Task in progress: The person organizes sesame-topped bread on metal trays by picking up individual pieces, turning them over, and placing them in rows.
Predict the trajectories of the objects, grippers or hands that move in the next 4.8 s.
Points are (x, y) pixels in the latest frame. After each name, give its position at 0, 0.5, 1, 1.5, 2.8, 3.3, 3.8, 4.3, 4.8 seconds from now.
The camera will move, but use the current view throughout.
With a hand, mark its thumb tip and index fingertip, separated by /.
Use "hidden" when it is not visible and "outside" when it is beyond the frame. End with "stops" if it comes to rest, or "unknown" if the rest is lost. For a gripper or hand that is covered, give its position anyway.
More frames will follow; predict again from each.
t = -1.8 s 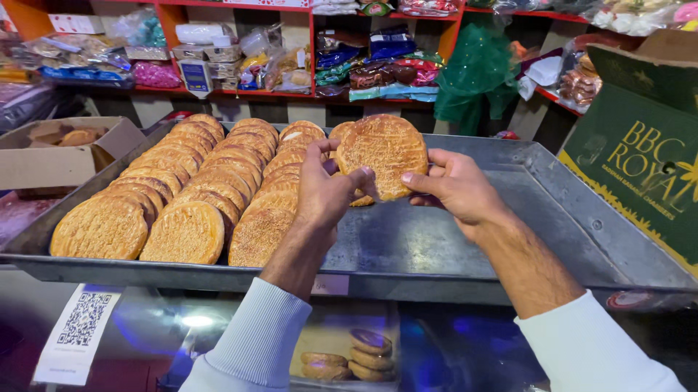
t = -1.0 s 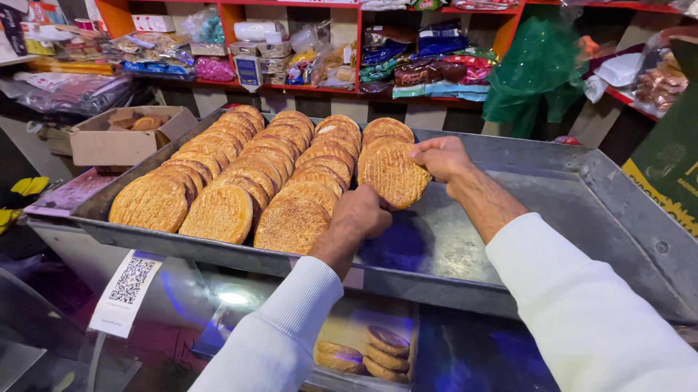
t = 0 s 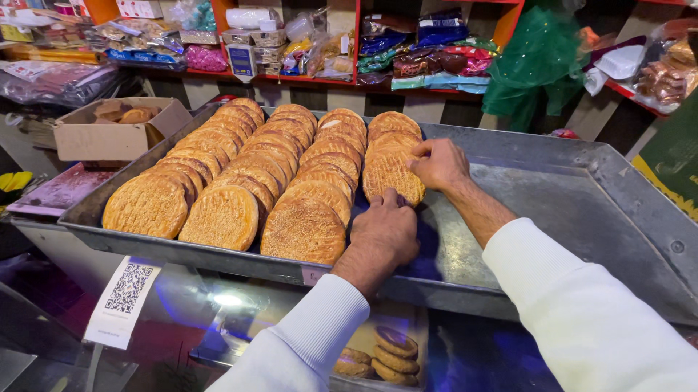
left hand: (412, 240)/(400, 223) (412, 244)/(401, 227) (437, 238)/(417, 187) (447, 240)/(419, 191) (442, 235)/(417, 190) (405, 164)/(405, 164) (394, 184)/(397, 183) (366, 158)/(369, 184) (351, 190)/(343, 186)
right hand: (409, 162)/(412, 151) (410, 172)/(425, 164) (435, 117)/(432, 147) (433, 112)/(427, 142) (428, 129)/(437, 148) (433, 145)/(431, 147) (424, 173)/(416, 169) (421, 171)/(423, 197) (386, 196)/(389, 186)

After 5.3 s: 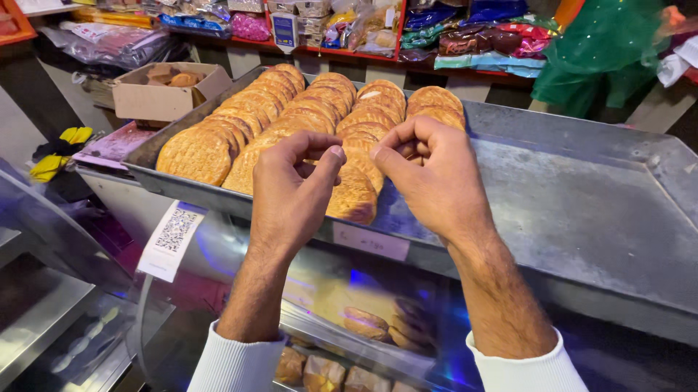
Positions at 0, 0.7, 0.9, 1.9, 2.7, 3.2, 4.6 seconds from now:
left hand: (337, 153)/(342, 144) (42, 176)/(70, 200) outside outside outside outside outside
right hand: (378, 152)/(379, 146) (105, 179)/(106, 189) (19, 187)/(25, 210) outside outside outside outside

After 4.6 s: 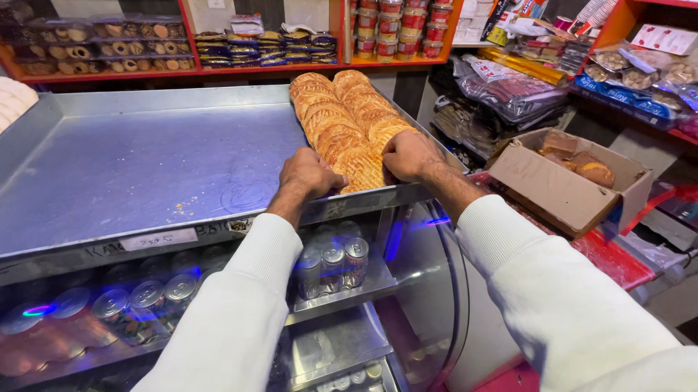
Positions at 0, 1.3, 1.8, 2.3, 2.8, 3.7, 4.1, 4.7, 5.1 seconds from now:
round sesame flatbread: (358, 171) (351, 152) (342, 143) (340, 135) (340, 127) (339, 113) (354, 110) (393, 151) (404, 287)
left hand: (344, 184)/(335, 181) (324, 147)/(318, 145) (328, 153)/(316, 143) (327, 144)/(314, 136) (320, 124)/(309, 117) (322, 115)/(305, 103) (334, 107)/(323, 95) (365, 141)/(346, 123) (357, 289)/(337, 231)
right hand: (381, 161)/(378, 169) (377, 139)/(375, 138) (372, 140)/(374, 137) (360, 140)/(364, 138) (359, 124)/(364, 121) (362, 114)/(372, 108) (373, 106)/(380, 102) (436, 155)/(440, 142) (480, 338)/(483, 290)

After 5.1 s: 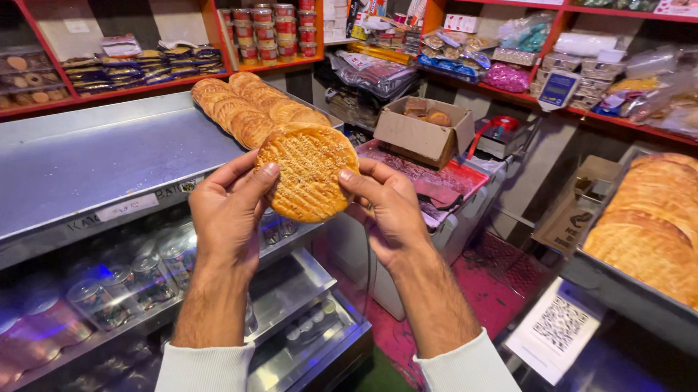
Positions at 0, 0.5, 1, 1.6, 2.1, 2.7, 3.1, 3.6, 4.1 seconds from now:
round sesame flatbread: (306, 172) (336, 212) (404, 257) (629, 347) outside outside outside outside outside
left hand: (280, 166)/(263, 150) (308, 203)/(295, 180) (376, 259)/(366, 215) (587, 332)/(569, 269) outside outside outside outside outside
right hand: (342, 175)/(345, 164) (370, 212)/(375, 196) (444, 268)/(454, 242) outside outside outside outside outside outside

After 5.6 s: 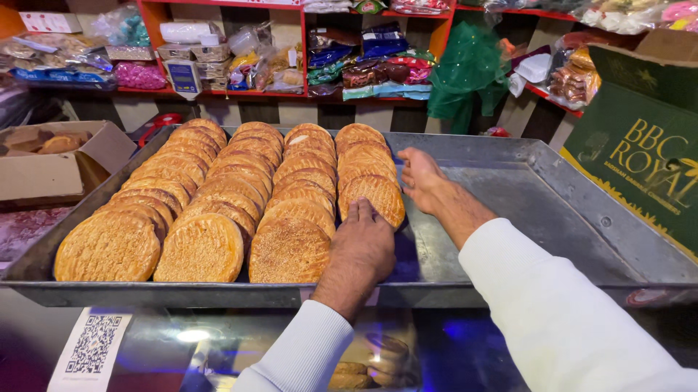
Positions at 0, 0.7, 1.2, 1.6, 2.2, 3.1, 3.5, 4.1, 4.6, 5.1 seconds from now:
left hand: (386, 246)/(368, 210) (380, 240)/(370, 211) (383, 243)/(370, 210) (382, 240)/(371, 210) (384, 246)/(379, 230) (398, 263)/(366, 280) (395, 259)/(360, 276) (393, 259)/(371, 258) (362, 206)/(358, 220) (337, 229)/(342, 242)
right hand: (397, 150)/(401, 162) (397, 133)/(392, 146) (406, 148)/(414, 168) (396, 194)/(406, 192) (398, 211)/(399, 212) (384, 214)/(387, 222) (393, 170)/(389, 175) (398, 169)/(396, 179) (408, 181)/(400, 185) (405, 213)/(396, 222)

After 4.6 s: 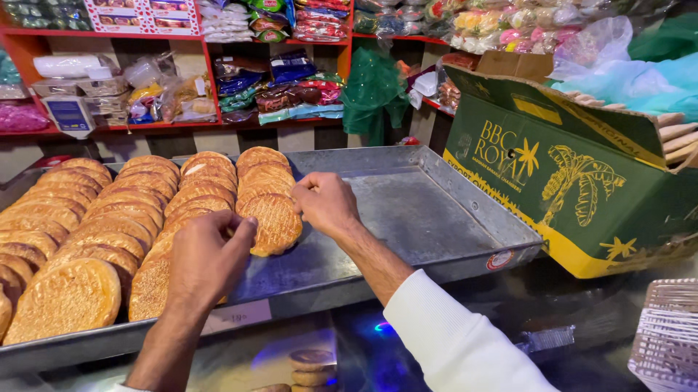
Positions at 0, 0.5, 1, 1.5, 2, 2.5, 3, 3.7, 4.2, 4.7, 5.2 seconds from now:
left hand: (254, 223)/(254, 237) (220, 247)/(229, 259) (110, 272)/(131, 300) outside unknown
right hand: (297, 193)/(292, 198) (286, 222)/(281, 232) (233, 242)/(230, 263) outside outside unknown

